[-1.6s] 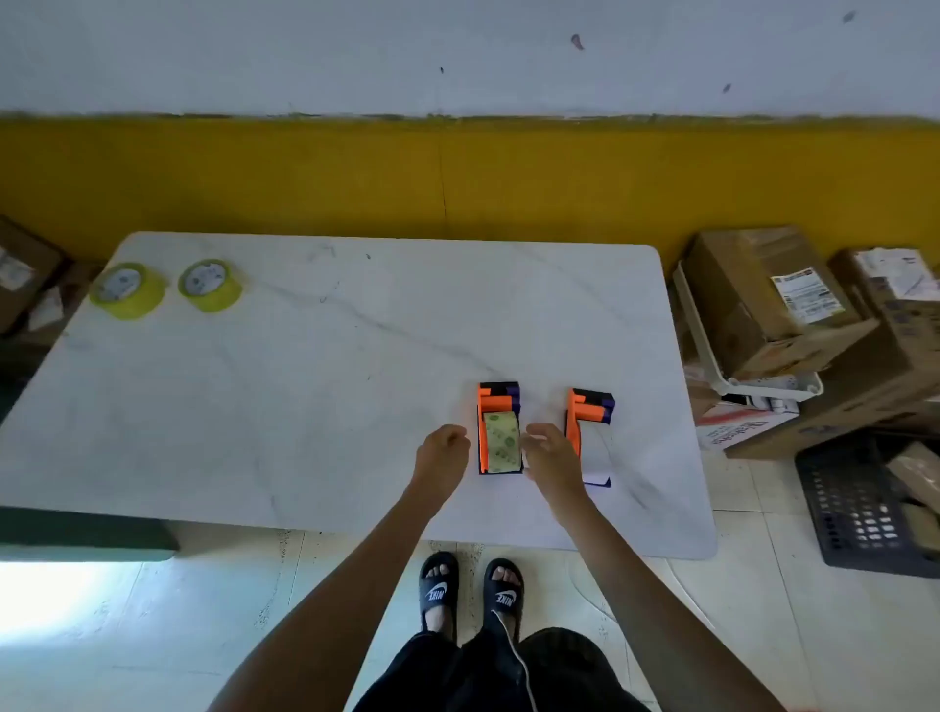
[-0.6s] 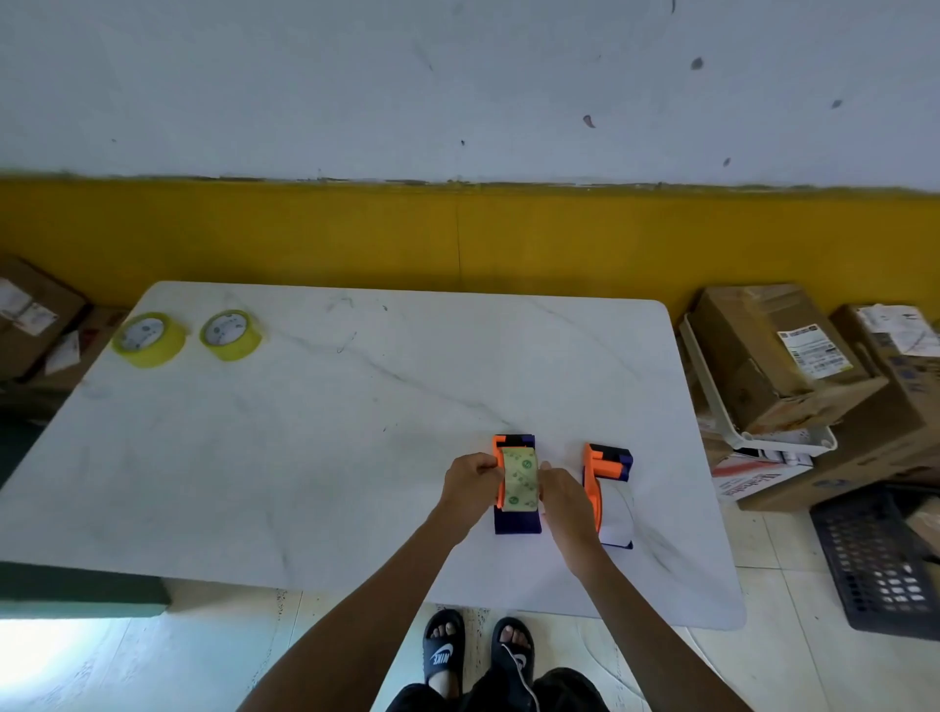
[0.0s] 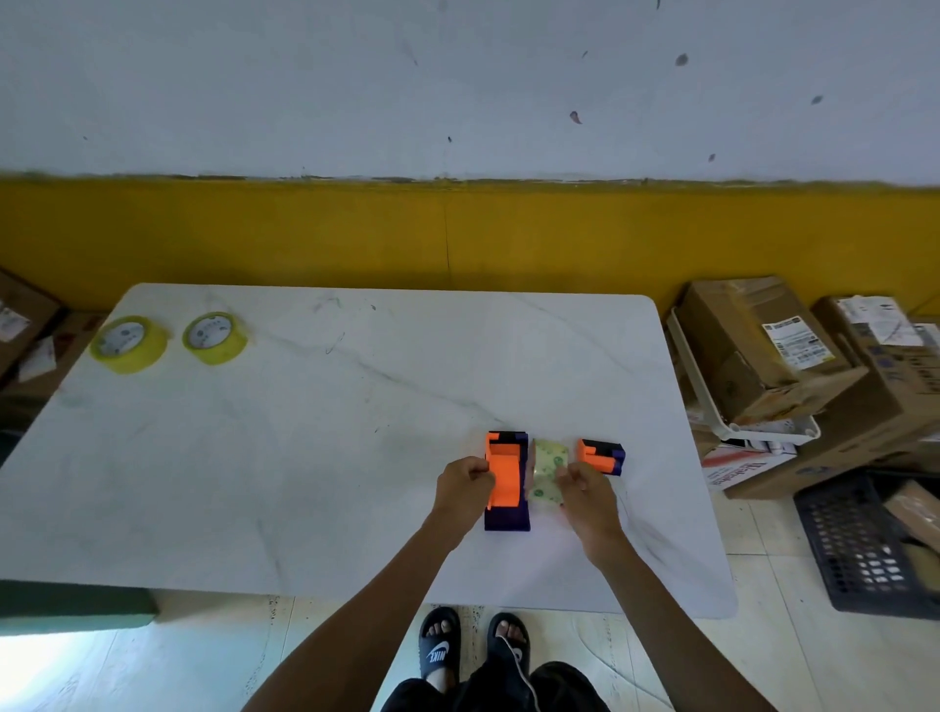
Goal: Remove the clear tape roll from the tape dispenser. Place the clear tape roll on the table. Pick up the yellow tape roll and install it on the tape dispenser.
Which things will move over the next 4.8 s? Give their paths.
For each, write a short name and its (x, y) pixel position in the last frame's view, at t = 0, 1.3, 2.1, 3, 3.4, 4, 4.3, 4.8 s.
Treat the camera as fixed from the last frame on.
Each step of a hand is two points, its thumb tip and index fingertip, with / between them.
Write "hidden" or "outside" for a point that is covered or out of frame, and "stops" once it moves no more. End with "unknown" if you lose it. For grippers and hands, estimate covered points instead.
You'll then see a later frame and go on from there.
clear tape roll with green print: (549, 471) (476, 397) (221, 337) (242, 316) (283, 333) stops
yellow tape roll: (214, 338) (214, 338) (214, 338) (214, 338) (214, 338) (214, 338) (217, 334) (208, 306)
left hand: (485, 481)/(498, 476) (438, 415)/(453, 405) (194, 340)/(209, 346) (233, 327)/(222, 335) (277, 342)/(286, 345) (246, 325)/(249, 315) (222, 345)/(217, 351) (195, 306)/(191, 315)
right hand: (562, 472)/(558, 487) (487, 395)/(490, 413) (212, 334)/(206, 349) (269, 317)/(271, 328) (303, 311)/(300, 324) (309, 320)/(298, 337) (311, 340)/(291, 359) (252, 319)/(242, 321)

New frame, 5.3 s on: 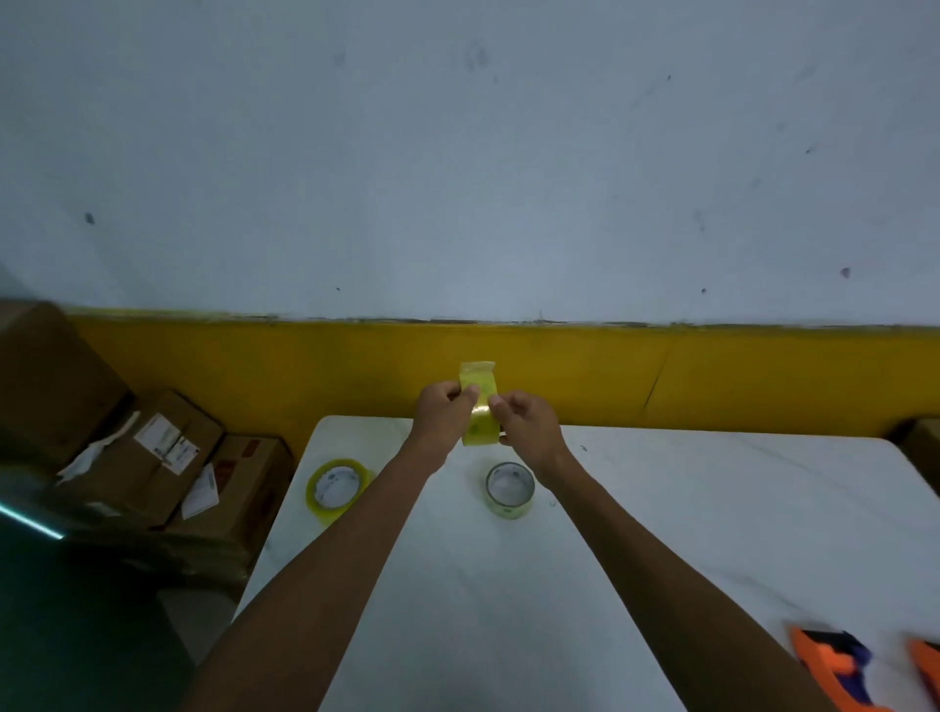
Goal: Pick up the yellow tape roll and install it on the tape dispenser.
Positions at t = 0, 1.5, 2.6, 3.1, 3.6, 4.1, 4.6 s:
yellow tape roll: (479, 404) (573, 508) outside outside outside outside outside
orange and blue tape dispenser: (834, 669) (834, 669) (834, 669) (834, 669) (834, 669) (834, 669) (837, 698)
left hand: (477, 385)/(481, 401) (570, 478)/(566, 478) outside outside outside outside outside/(880, 711)
right hand: (493, 397)/(491, 416) (593, 500)/(588, 525) outside outside outside outside outside

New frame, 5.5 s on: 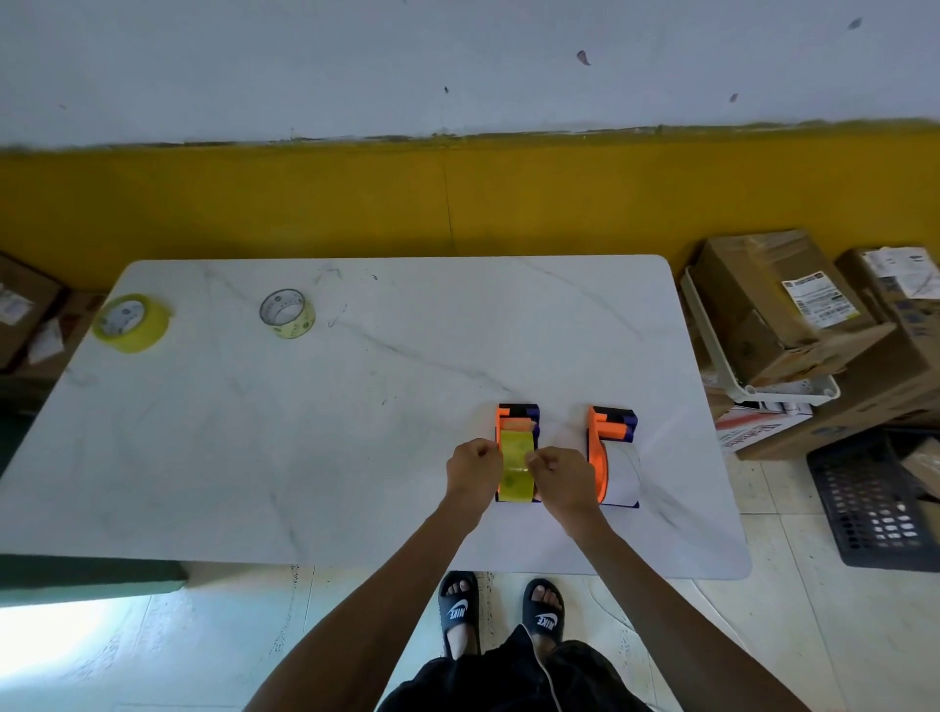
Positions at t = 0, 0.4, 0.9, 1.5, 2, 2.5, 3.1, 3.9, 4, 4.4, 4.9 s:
yellow tape roll: (515, 465) (515, 465) (518, 464) (517, 462) (503, 456) (495, 463) (487, 465) (465, 448) (460, 434) (473, 432) (488, 443)
orange and blue tape dispenser: (517, 448) (517, 448) (518, 450) (514, 451) (508, 445) (506, 453) (499, 455) (489, 437) (489, 430) (489, 434) (496, 437)
left hand: (490, 459)/(508, 467) (496, 469)/(503, 457) (496, 462)/(500, 454) (512, 452)/(503, 464) (526, 468)/(485, 447) (517, 476)/(477, 459) (506, 473)/(473, 469) (486, 462)/(461, 452) (484, 438)/(457, 441) (495, 425)/(473, 437) (507, 447)/(481, 452)
right hand: (536, 457)/(537, 485) (545, 419)/(536, 431) (510, 423)/(514, 428) (524, 424)/(517, 429) (517, 416)/(525, 420) (538, 399)/(532, 400) (539, 382)/(535, 390) (521, 406)/(511, 400) (507, 412)/(500, 401) (538, 414)/(482, 435) (496, 414)/(511, 477)

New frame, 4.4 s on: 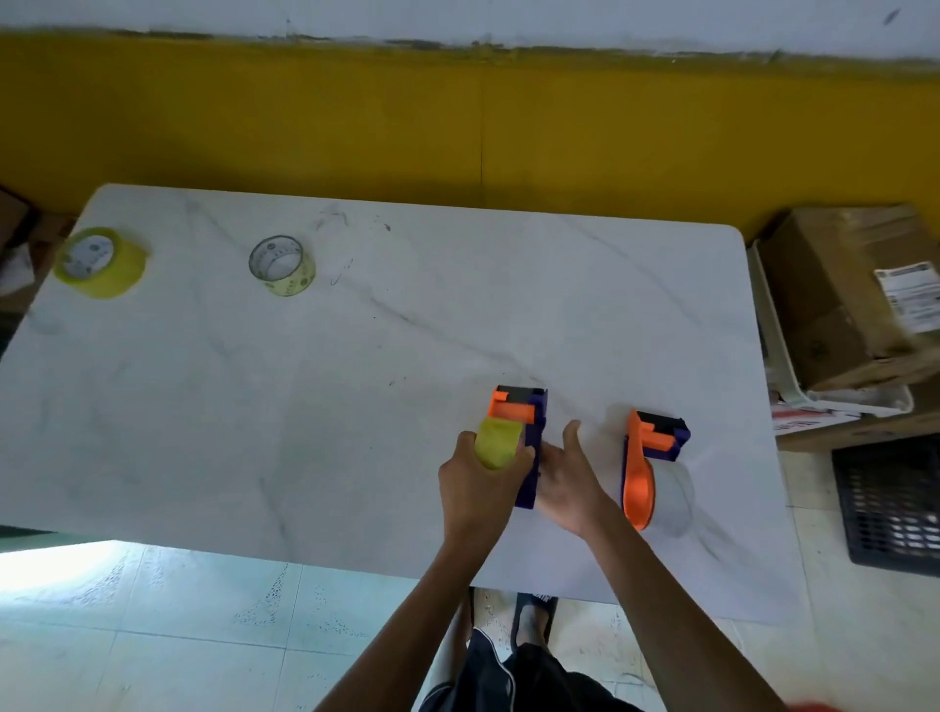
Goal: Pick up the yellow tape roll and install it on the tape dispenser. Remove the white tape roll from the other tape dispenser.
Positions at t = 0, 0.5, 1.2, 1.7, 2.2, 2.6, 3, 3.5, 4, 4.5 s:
yellow tape roll: (498, 445) (514, 455) (514, 457) (511, 473) stops
white tape roll: (670, 498) (670, 498) (670, 498) (670, 498) (670, 498) (670, 498) (673, 504) (680, 494) (691, 498) (718, 502)
left hand: (526, 441)/(498, 450) (537, 463)/(505, 464) (559, 472)/(491, 449) (584, 254)/(530, 213) (606, 313)/(570, 278) (640, 417)/(622, 397) (638, 487)/(657, 498) (668, 472)/(673, 472) (680, 469)/(684, 473) (670, 471)/(673, 468)
right hand: (574, 419)/(504, 435) (524, 415)/(535, 491) (567, 393)/(561, 427) (640, 251)/(639, 262) (715, 309)/(704, 320) (720, 427)/(709, 433) (697, 476)/(688, 483) (718, 458)/(691, 480) (712, 474)/(711, 453) (732, 479)/(722, 487)

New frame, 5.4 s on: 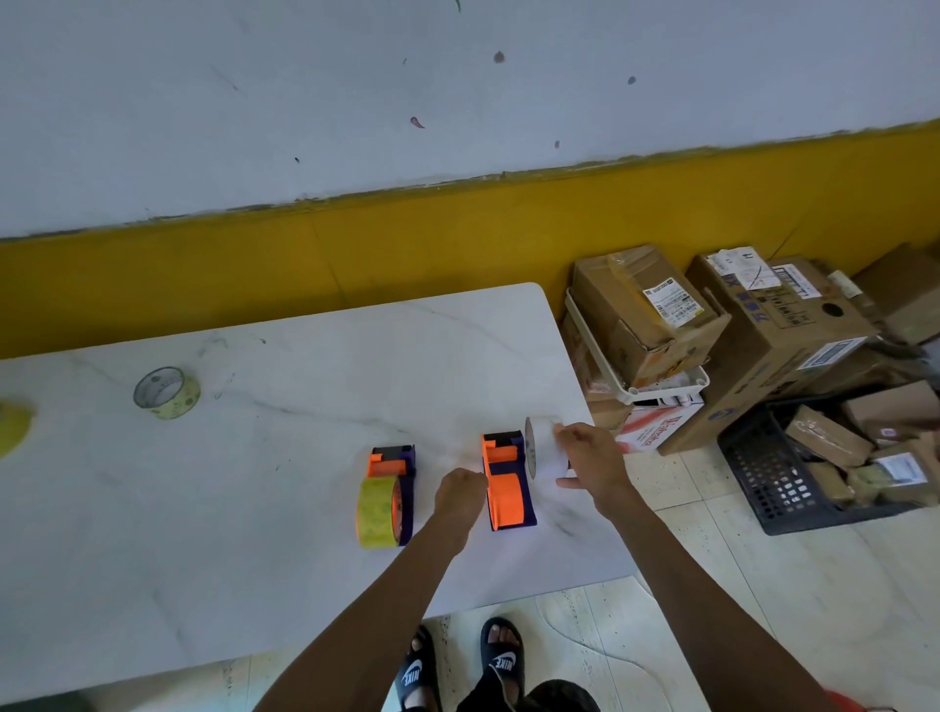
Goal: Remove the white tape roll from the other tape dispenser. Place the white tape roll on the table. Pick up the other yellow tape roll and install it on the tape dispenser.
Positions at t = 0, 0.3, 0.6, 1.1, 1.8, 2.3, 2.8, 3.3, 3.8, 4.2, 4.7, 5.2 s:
white tape roll: (545, 448) (493, 412) (366, 414) (44, 504) outside (6, 436) (31, 404) (79, 409) stops
yellow tape roll: (10, 426) (10, 426) (10, 426) (10, 426) (10, 426) (10, 426) (10, 426) (10, 426) (10, 426) (4, 430) outside outside
left hand: (477, 487)/(484, 490) (459, 409)/(470, 415) (362, 409)/(351, 430) (20, 502)/(4, 527) outside outside (24, 406)/(8, 420) (58, 444)/(67, 439) outside outside outside outside
right hand: (560, 431)/(555, 443) (503, 394)/(501, 414) (369, 392)/(372, 411) (31, 478)/(48, 496) outside outside (47, 389)/(55, 406) (95, 379)/(109, 395) (72, 385)/(78, 395) (67, 396)/(67, 406) outside outside

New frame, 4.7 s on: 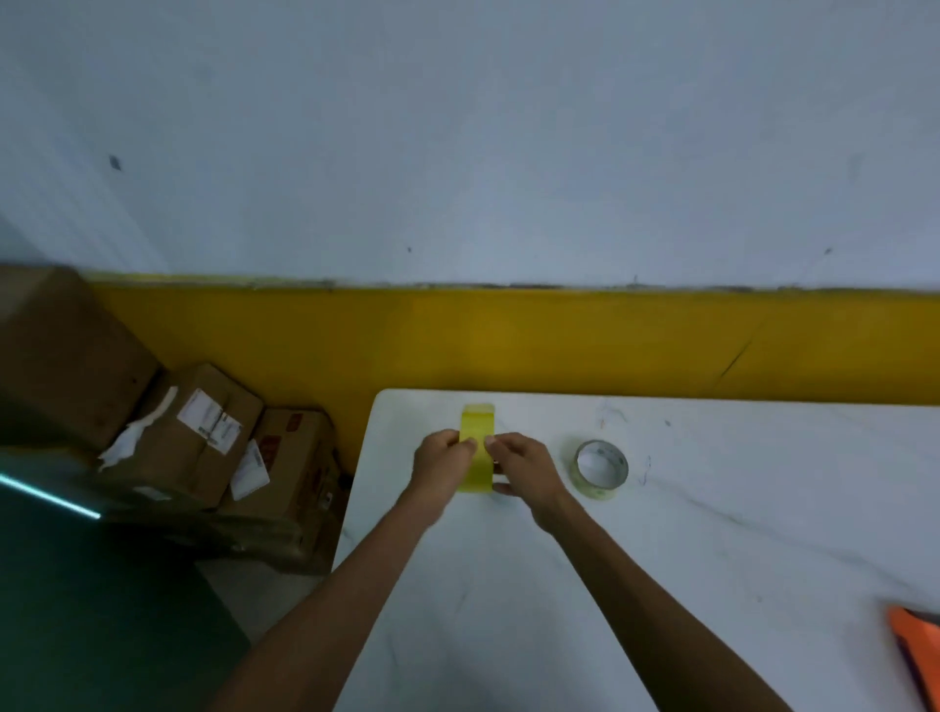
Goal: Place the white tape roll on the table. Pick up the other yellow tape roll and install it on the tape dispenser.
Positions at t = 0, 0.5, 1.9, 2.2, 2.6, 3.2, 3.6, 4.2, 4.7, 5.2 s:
yellow tape roll: (476, 449) (489, 443) outside outside outside outside outside outside outside outside
left hand: (470, 440)/(475, 451) (482, 428)/(484, 430) outside outside outside outside outside outside outside outside
right hand: (488, 438)/(481, 450) (504, 427)/(497, 435) outside outside outside outside outside outside outside outside

